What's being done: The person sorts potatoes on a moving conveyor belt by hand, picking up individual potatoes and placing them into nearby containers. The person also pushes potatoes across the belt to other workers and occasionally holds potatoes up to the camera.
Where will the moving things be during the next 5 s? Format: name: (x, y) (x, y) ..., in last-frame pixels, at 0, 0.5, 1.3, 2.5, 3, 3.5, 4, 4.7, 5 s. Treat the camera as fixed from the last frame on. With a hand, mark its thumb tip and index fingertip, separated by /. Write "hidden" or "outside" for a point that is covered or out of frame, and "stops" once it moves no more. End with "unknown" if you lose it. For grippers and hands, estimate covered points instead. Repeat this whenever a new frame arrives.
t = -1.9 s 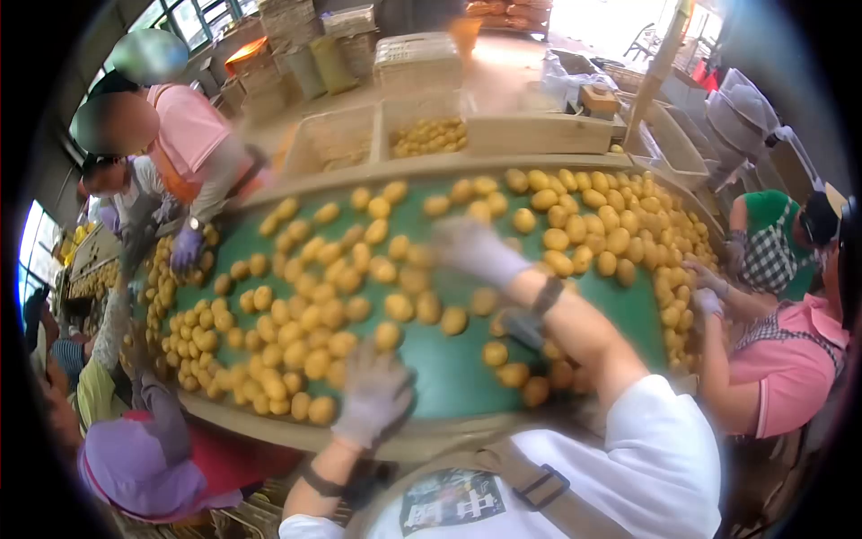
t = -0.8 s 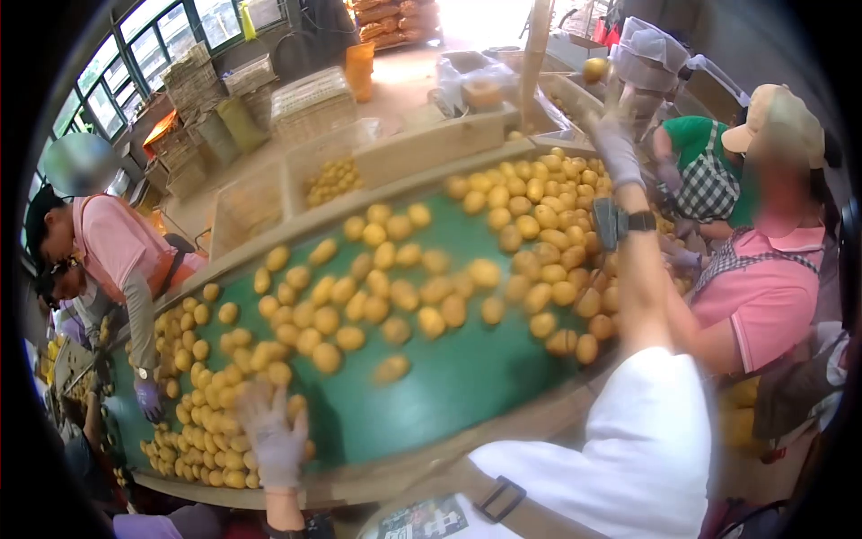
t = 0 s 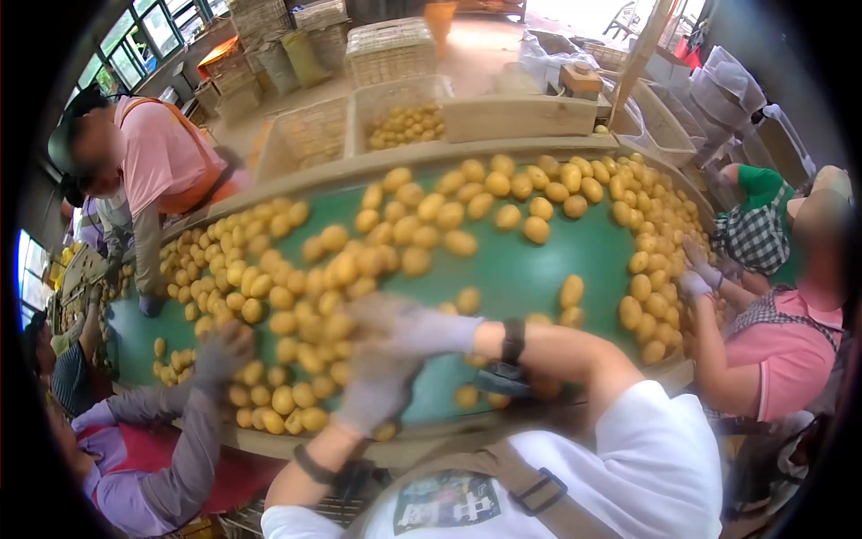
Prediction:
oblong brownish potato: hidden (515, 204) (511, 240) hidden hidden hidden hidden hidden hidden
small yellow potato: hidden hidden hidden hidden hidden (349, 223) (335, 198) hidden hidden
left hand: (407, 378)/(418, 361) (310, 374)/(296, 348) (350, 402)/(336, 375) (434, 427)/(442, 404) (266, 415)/(251, 395) (285, 416)/(271, 399) (286, 419)/(273, 401) (311, 396)/(301, 375) (456, 367)/(467, 335)
right hand: (372, 329)/(360, 293) (514, 219)/(504, 202) (527, 250)/(506, 219) (447, 296)/(453, 265) (356, 249)/(357, 233) (351, 233)/(346, 214) (362, 201)/(337, 181) (644, 220)/(643, 216) (597, 196)/(594, 183)

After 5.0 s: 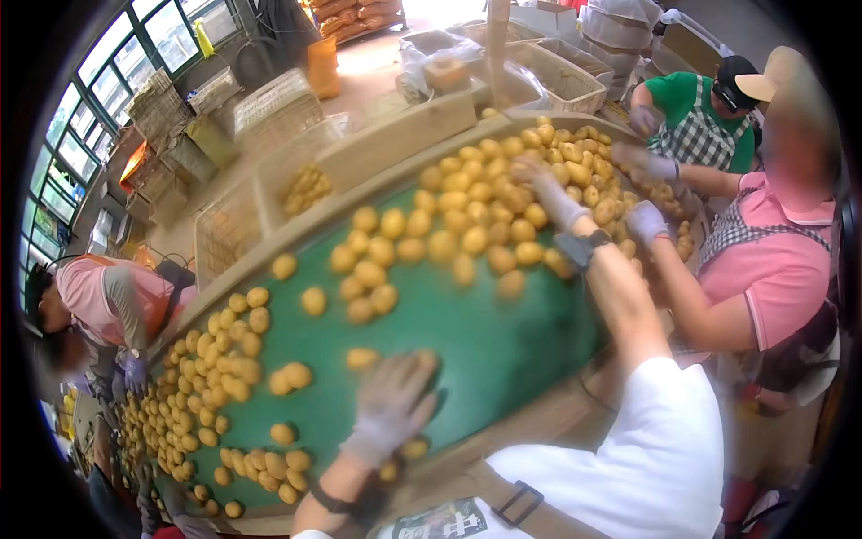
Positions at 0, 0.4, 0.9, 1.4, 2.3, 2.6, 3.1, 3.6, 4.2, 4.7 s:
left hand: (429, 400)/(427, 367) (381, 415)/(383, 391) (282, 500)/(263, 485) (304, 483)/(284, 466) (374, 450)/(359, 420) (318, 458)/(294, 425) (311, 485)/(291, 464) (307, 494)/(296, 482) (254, 514)/(247, 495) outside/(275, 538)
right hand: (510, 177)/(504, 166) (324, 317)/(315, 287) (371, 333)/(360, 329) (299, 356)/(298, 341) (477, 151)/(481, 124) (391, 382)/(354, 357) (351, 428)/(318, 412) (283, 343)/(261, 331) (244, 438)/(232, 430) (301, 382)/(278, 356)

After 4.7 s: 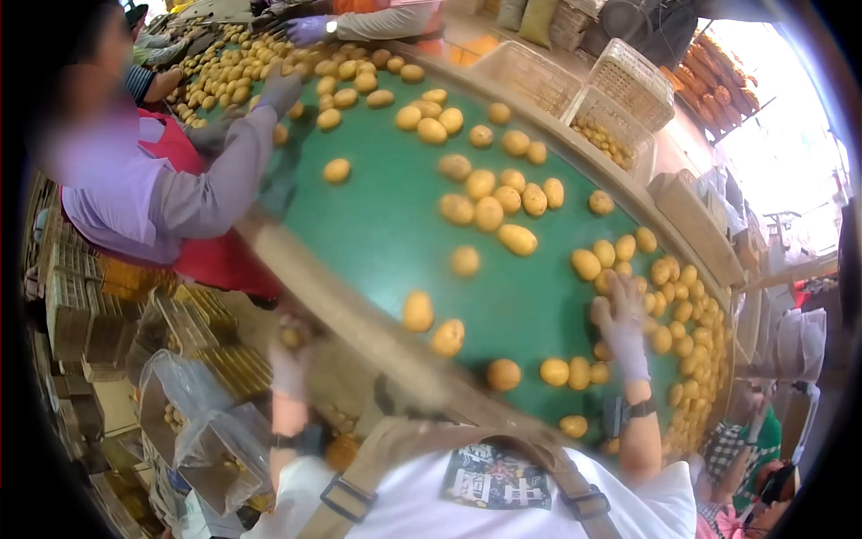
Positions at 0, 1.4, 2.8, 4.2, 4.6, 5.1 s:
large yellow potato: (602, 310) (728, 322) hidden hidden hidden hidden
left hand: (278, 316)/(293, 305) (282, 212)/(281, 176) (282, 240)/(287, 224) (142, 385)/(132, 377) (152, 357)/(129, 354) (221, 212)/(225, 183)
right hand: (598, 303)/(612, 274) (700, 291)/(745, 287) (498, 187)/(504, 178) (270, 195)/(260, 155) (279, 209)/(262, 171) (366, 296)/(388, 259)

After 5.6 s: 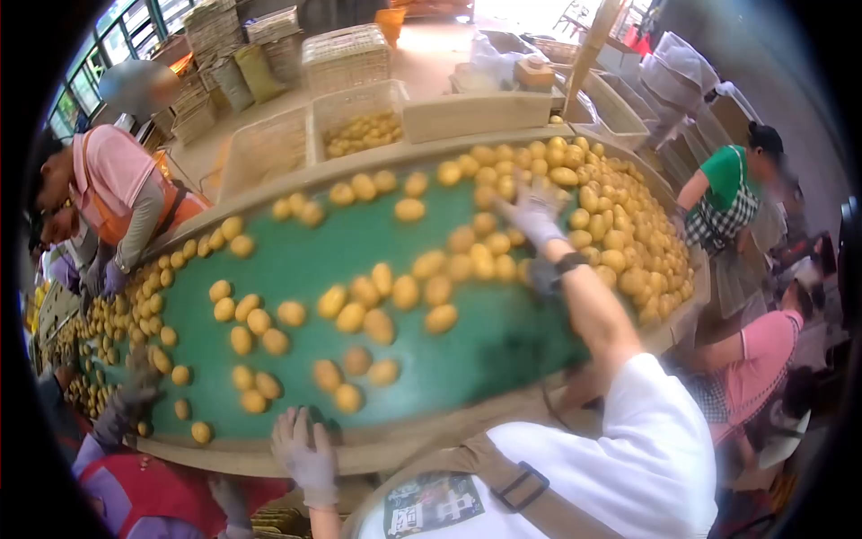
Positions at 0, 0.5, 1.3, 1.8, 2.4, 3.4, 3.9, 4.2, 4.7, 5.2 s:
yellow potato: hidden hidden hidden hidden hidden (458, 306) (432, 279) (635, 76) hidden hidden
left hand: (321, 426)/(306, 409) (343, 375)/(347, 351) (305, 447)/(283, 423) (348, 492)/(327, 469) (304, 434)/(296, 411) (339, 454)/(323, 426) (324, 461)/(310, 437) (315, 456)/(298, 431) (322, 449)/(308, 422) (485, 365)/(502, 336)
right hand: (499, 202)/(521, 183) (433, 230)/(425, 213) (563, 179)/(573, 157) (537, 218)/(553, 188) (363, 355)/(346, 332) (455, 308)/(439, 286) (441, 304)/(422, 274) (618, 129)/(635, 109) (614, 175)/(621, 165) (584, 184)/(567, 186)

